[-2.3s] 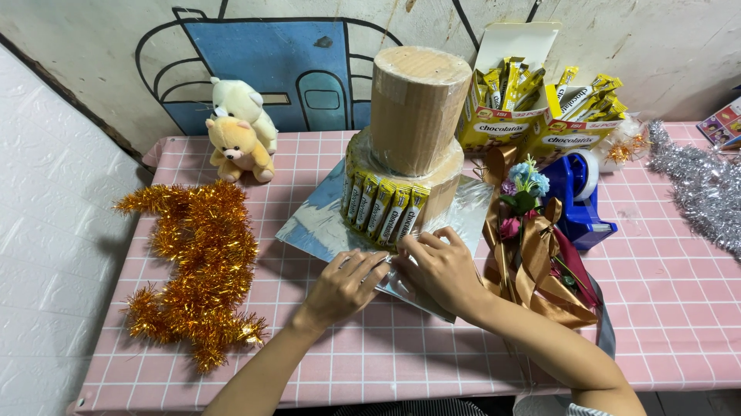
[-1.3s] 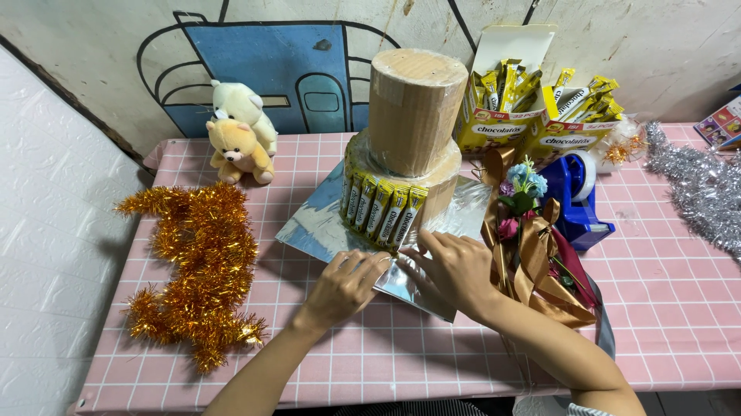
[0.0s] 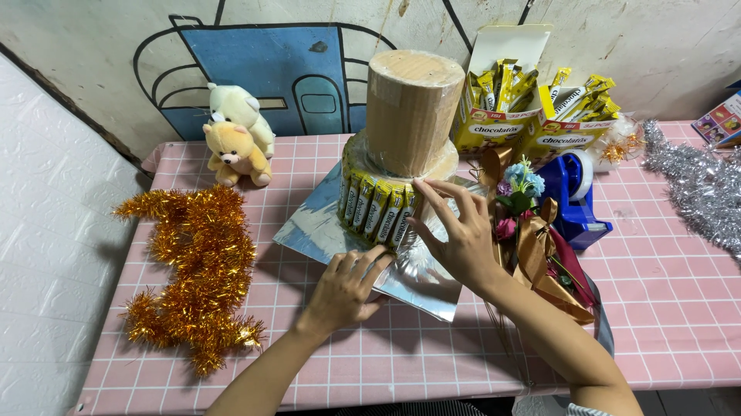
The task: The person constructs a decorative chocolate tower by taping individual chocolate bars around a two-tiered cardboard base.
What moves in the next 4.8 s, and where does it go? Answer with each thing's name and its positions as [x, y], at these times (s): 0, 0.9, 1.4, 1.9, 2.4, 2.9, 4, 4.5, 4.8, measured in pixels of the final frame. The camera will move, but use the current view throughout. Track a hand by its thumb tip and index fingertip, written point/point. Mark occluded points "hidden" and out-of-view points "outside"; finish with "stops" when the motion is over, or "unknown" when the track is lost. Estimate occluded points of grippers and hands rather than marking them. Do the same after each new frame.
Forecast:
left hand: [387, 297]/[390, 257] [360, 293]/[383, 256] [356, 290]/[382, 255] [359, 293]/[382, 256] [357, 293]/[382, 256] [355, 289]/[382, 256] [386, 297]/[391, 259] [373, 271]/[380, 267] [344, 261]/[351, 263]
right hand: [410, 217]/[416, 180] [604, 208]/[584, 214] [585, 212]/[584, 208] [606, 235]/[608, 231] [597, 244]/[598, 245] [595, 202]/[602, 204] [410, 183]/[412, 165] [431, 188]/[425, 181] [444, 162]/[442, 158]

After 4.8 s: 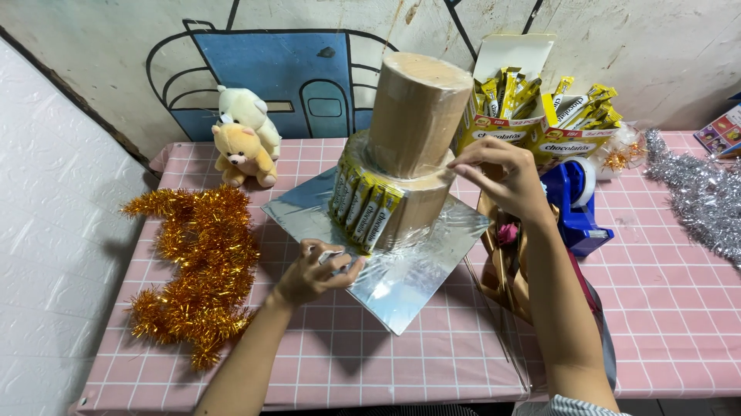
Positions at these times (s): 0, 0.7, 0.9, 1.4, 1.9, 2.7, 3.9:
left hand: [351, 264]/[357, 266] [331, 254]/[339, 252] [329, 247]/[330, 240] [319, 267]/[336, 259] [361, 315]/[361, 288] [343, 234]/[336, 222] [338, 224]/[333, 215]
right hand: [452, 168]/[450, 164] [467, 218]/[471, 213] [468, 226]/[471, 219] [403, 302]/[443, 244] [427, 266]/[433, 253] [423, 264]/[421, 254] [411, 258]/[420, 260]

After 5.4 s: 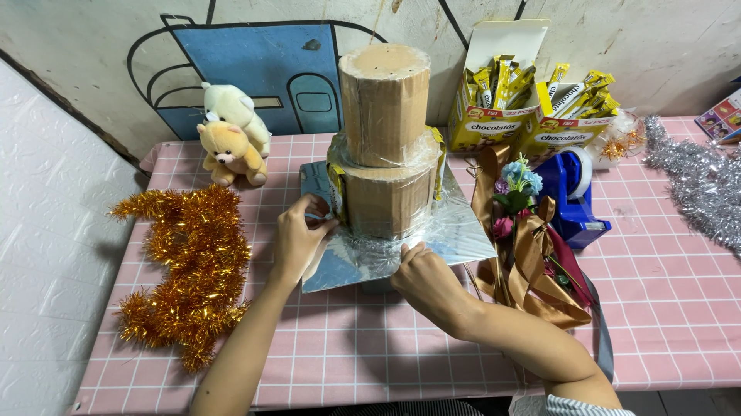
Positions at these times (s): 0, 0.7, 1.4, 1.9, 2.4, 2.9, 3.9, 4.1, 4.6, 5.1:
left hand: [335, 219]/[325, 207] [373, 273]/[342, 225] [377, 286]/[343, 226] [378, 282]/[343, 228] [376, 281]/[343, 232] [376, 280]/[342, 229] [381, 282]/[346, 231] [384, 284]/[347, 238] [381, 281]/[343, 226] [376, 277]/[343, 225]
right hand: [410, 257]/[412, 252] [374, 215]/[360, 204] [353, 180]/[336, 170] [348, 175]/[340, 166] [350, 176]/[345, 171] [354, 175]/[350, 174] [358, 194]/[345, 169] [369, 190]/[347, 170] [371, 181]/[352, 169] [379, 188]/[355, 170]

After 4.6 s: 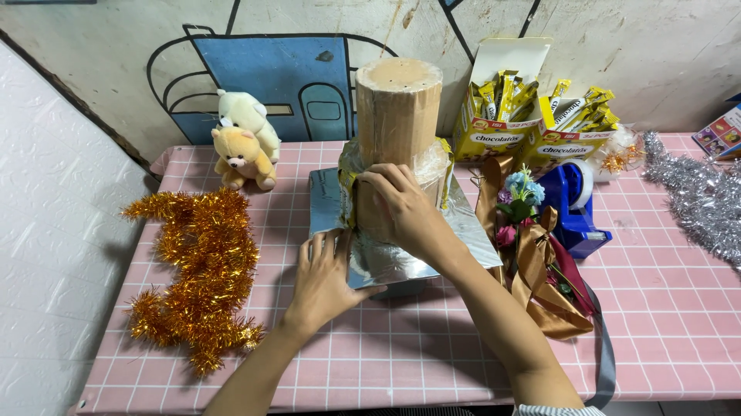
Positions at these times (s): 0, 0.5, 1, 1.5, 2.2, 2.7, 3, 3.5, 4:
yellow wrapped chocolate bar: hidden hidden hidden hidden [514, 94] [527, 95] [499, 143] [391, 220] [402, 200]
left hand: [386, 291]/[349, 235] [381, 287]/[349, 235] [400, 291]/[372, 254] [399, 282]/[373, 253] [396, 276]/[373, 255] [396, 277]/[374, 257] [394, 275]/[375, 256] [370, 256]/[364, 255] [356, 306]/[360, 249]
right hand: [379, 192]/[361, 179] [387, 199]/[364, 180] [541, 108]/[539, 90] [485, 119]/[496, 106] [506, 112]/[506, 95] [521, 101]/[519, 85] [536, 128]/[544, 112] [394, 206]/[402, 170] [413, 181]/[419, 153]

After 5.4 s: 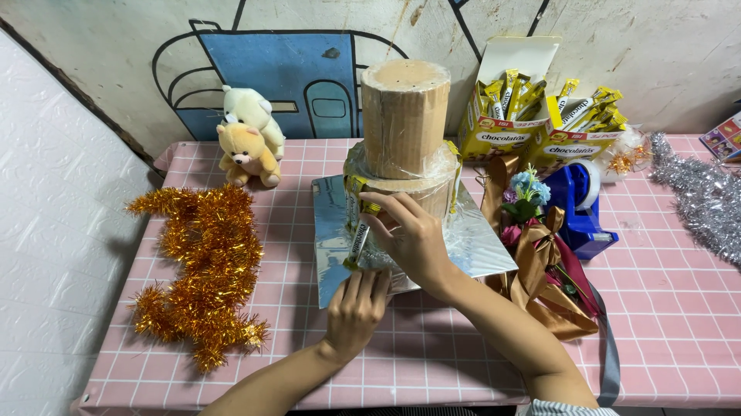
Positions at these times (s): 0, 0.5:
yellow wrapped chocolate bar: [361, 236] [367, 219]
left hand: [389, 274]/[386, 268] [397, 277]/[376, 257]

